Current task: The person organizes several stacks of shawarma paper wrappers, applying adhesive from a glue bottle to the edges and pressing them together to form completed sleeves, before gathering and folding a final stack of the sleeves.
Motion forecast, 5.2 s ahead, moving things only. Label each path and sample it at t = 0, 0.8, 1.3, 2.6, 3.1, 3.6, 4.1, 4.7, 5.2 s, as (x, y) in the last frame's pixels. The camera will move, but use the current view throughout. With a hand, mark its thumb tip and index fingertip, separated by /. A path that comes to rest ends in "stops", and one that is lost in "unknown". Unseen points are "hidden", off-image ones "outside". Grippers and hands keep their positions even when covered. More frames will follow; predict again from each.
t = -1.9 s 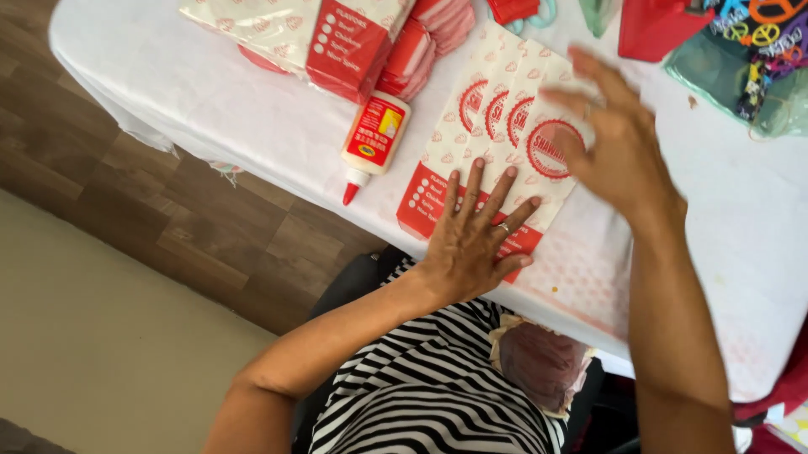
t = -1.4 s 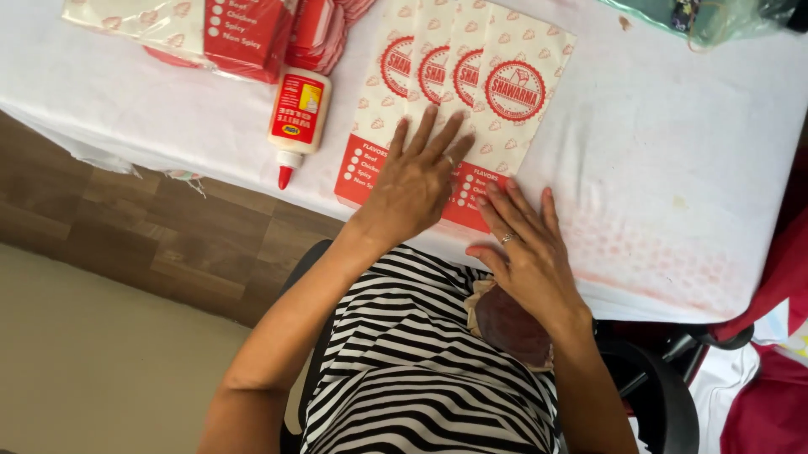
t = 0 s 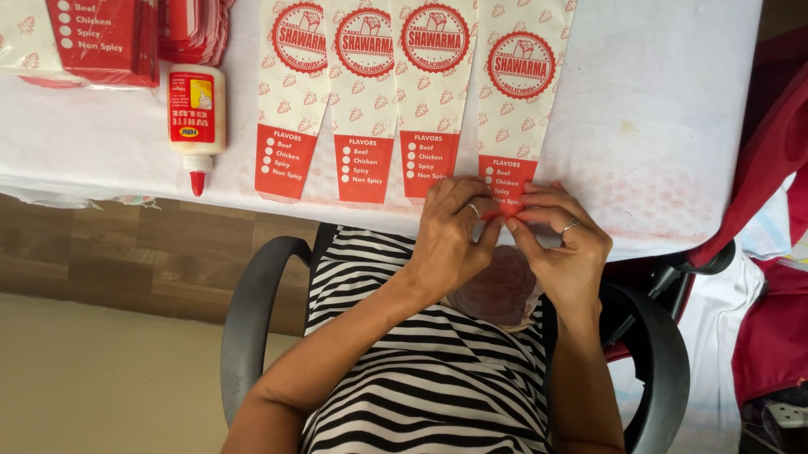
red and white shawarma wrapper: (515, 96) (567, 93) stops
red and white shawarma wrapper: (432, 73) (460, 82) (492, 87) (488, 94) (516, 101) hidden hidden (517, 89) (508, 88)
red and white shawarma wrapper: hidden hidden hidden hidden (448, 82) (408, 119) (451, 45) (439, 74) (439, 70)
left hand: (500, 213)/(495, 209) (460, 205)/(471, 180) (473, 225)/(471, 211) (463, 175)/(432, 139) (445, 156)/(410, 134) (361, 142)/(368, 95) (437, 90)/(410, 43) (429, 146)/(439, 125) (486, 219)/(487, 203)
right hand: (506, 214)/(517, 215) (547, 212)/(547, 194) (478, 225)/(483, 212) (488, 219)/(506, 198) (520, 170)/(551, 157) unknown

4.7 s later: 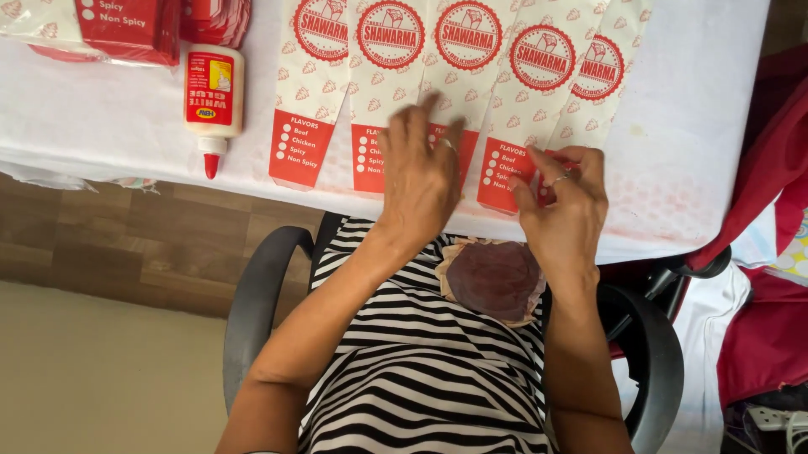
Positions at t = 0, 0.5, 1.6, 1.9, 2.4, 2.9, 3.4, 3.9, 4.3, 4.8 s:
red and white shawarma wrapper: (460, 71) (460, 66) (459, 67) (462, 79) (463, 85) (460, 88) (468, 91) stops
left hand: (447, 141)/(459, 120) (499, 215)/(500, 200) (437, 208)/(434, 180) (440, 208)/(439, 191) (441, 196)/(437, 191) (367, 185)/(374, 175) (378, 200)/(375, 181) (375, 191)/(370, 187) (363, 187)/(370, 175) (311, 169)/(280, 130)
right hand: (518, 178)/(533, 143) (504, 217)/(510, 205) (525, 212)/(515, 200) (472, 209)/(470, 199) (451, 201)/(459, 201) (459, 208)/(454, 189) (394, 205)/(390, 189) (390, 192)/(398, 193) (393, 194)/(396, 188) (398, 195)/(387, 178)

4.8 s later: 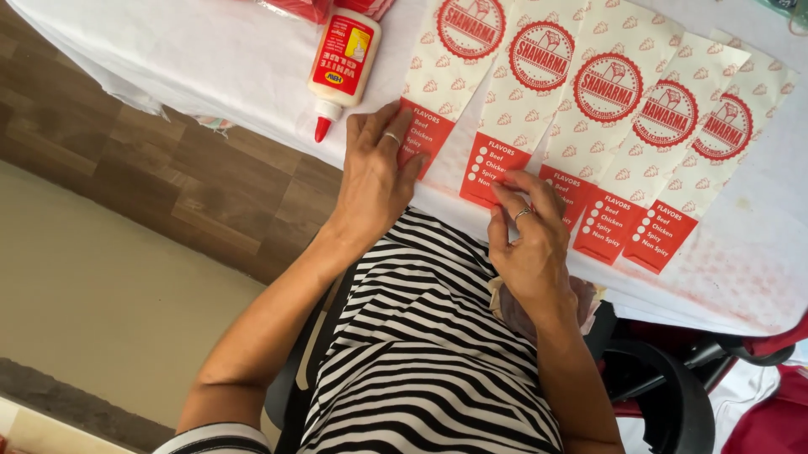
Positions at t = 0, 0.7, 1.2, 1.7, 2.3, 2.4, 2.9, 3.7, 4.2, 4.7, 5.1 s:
red and white shawarma wrapper: (452, 61) (452, 51) (461, 84) (612, 134) (769, 186) (765, 188) stops
red and white shawarma wrapper: hidden hidden (430, 65) (476, 75) (453, 50) (456, 52) (463, 59) (464, 58) (472, 66) (471, 65) (464, 59)
left hand: (418, 156)/(404, 111) (412, 115)/(391, 86) (400, 104)/(397, 98) (412, 107)/(402, 97) (440, 111)/(418, 80) (447, 113)/(427, 88) (477, 174)/(474, 158) (416, 180)/(413, 169) (420, 171)/(414, 166) (412, 169)/(424, 164) (519, 211)/(530, 216)
right hand: (497, 204)/(494, 185) (512, 184)/(488, 174) (461, 118)/(486, 91) outside (743, 244)/(792, 221) (733, 246)/(787, 227) (643, 262)/(665, 241) (422, 185)/(429, 176) (431, 176)/(442, 180) (448, 184)/(447, 170) (692, 258)/(701, 246)

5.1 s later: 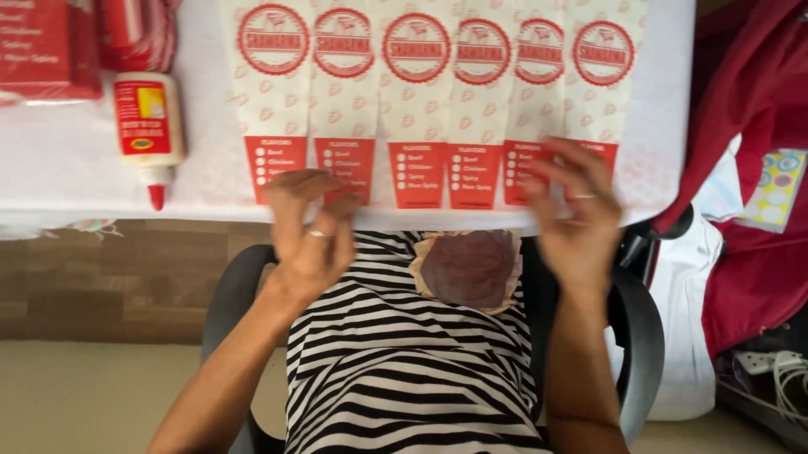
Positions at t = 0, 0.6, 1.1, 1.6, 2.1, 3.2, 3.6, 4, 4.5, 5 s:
white glue bottle with red nozzle: (149, 130) (149, 130) (149, 130) (149, 130) (149, 130) (689, 215) (690, 222) (686, 227) (675, 228) (712, 235)
left hand: (342, 207)/(361, 205) (587, 205)/(589, 188) (582, 198)/(578, 195) (549, 206)/(574, 185) (439, 143)/(449, 112) (610, 235)/(628, 182) (578, 209)/(578, 191) (561, 219)/(580, 187) (562, 217)/(581, 187) (585, 197)/(581, 185)
right hand: (528, 181)/(529, 167) (606, 207)/(612, 199) (601, 196)/(617, 197) (602, 200)/(614, 185) (607, 202)/(616, 174) (667, 224)/(702, 220) (674, 226)/(720, 223) (670, 229)/(711, 231) (661, 228)/(701, 231) (694, 238)/(738, 238)

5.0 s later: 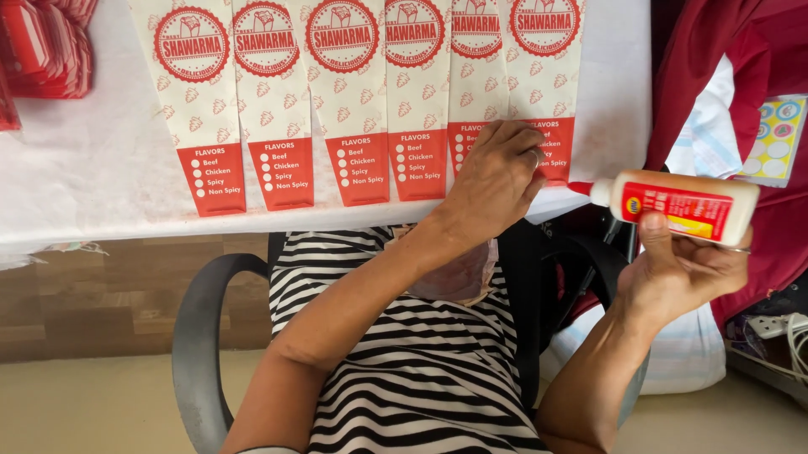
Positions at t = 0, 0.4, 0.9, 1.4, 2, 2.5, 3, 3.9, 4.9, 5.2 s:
white glue bottle with red nozzle: (673, 204) (641, 195) (657, 198) (595, 192) (583, 190) (596, 194) (564, 190) (610, 195) (491, 184) (534, 183)
left hand: (540, 175)/(535, 163) (508, 164)/(533, 159) (507, 158)/(527, 158) (464, 188)/(469, 180) (461, 202)/(475, 173) (473, 188)/(472, 176) (448, 173)/(483, 165) (418, 166)/(443, 165) (411, 218)/(409, 180) (413, 201)/(409, 178)
right hand: (651, 210)/(699, 205) (620, 200)/(666, 200) (633, 198)/(674, 201) (578, 206)/(617, 192) (561, 203)/(602, 191) (575, 206)/(618, 197) (542, 204)/(595, 178) (588, 209)/(624, 205) (465, 209)/(504, 181) (510, 203)/(555, 179)

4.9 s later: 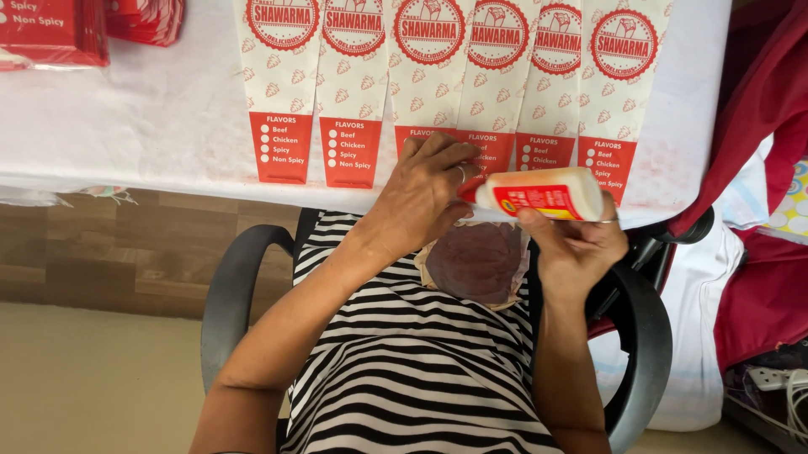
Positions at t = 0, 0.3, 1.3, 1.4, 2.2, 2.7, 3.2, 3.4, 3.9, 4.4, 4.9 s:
white glue bottle with red nozzle: (539, 194) (588, 199) (557, 191) (528, 184) (518, 185) (528, 184) (444, 169) (419, 165) (431, 161) (381, 163) (444, 154)
left hand: (468, 213)/(476, 176) (474, 197)/(476, 174) (421, 170)/(419, 168) (413, 191)/(416, 174) (418, 187)/(415, 171) (397, 167)/(412, 169) (343, 193)/(343, 177) (339, 200)/(341, 174) (340, 189)/(333, 167) (311, 174)/(335, 168) (272, 165)/(281, 156)
right hand: (522, 213)/(568, 192) (570, 213)/(621, 197) (545, 204)/(584, 187) (509, 203)/(560, 177) (502, 206)/(549, 177) (516, 200)/(562, 175) (434, 190)/(472, 155) (407, 187)/(440, 153) (422, 187)/(457, 149) (370, 188)/(402, 153) (434, 173)/(472, 139)

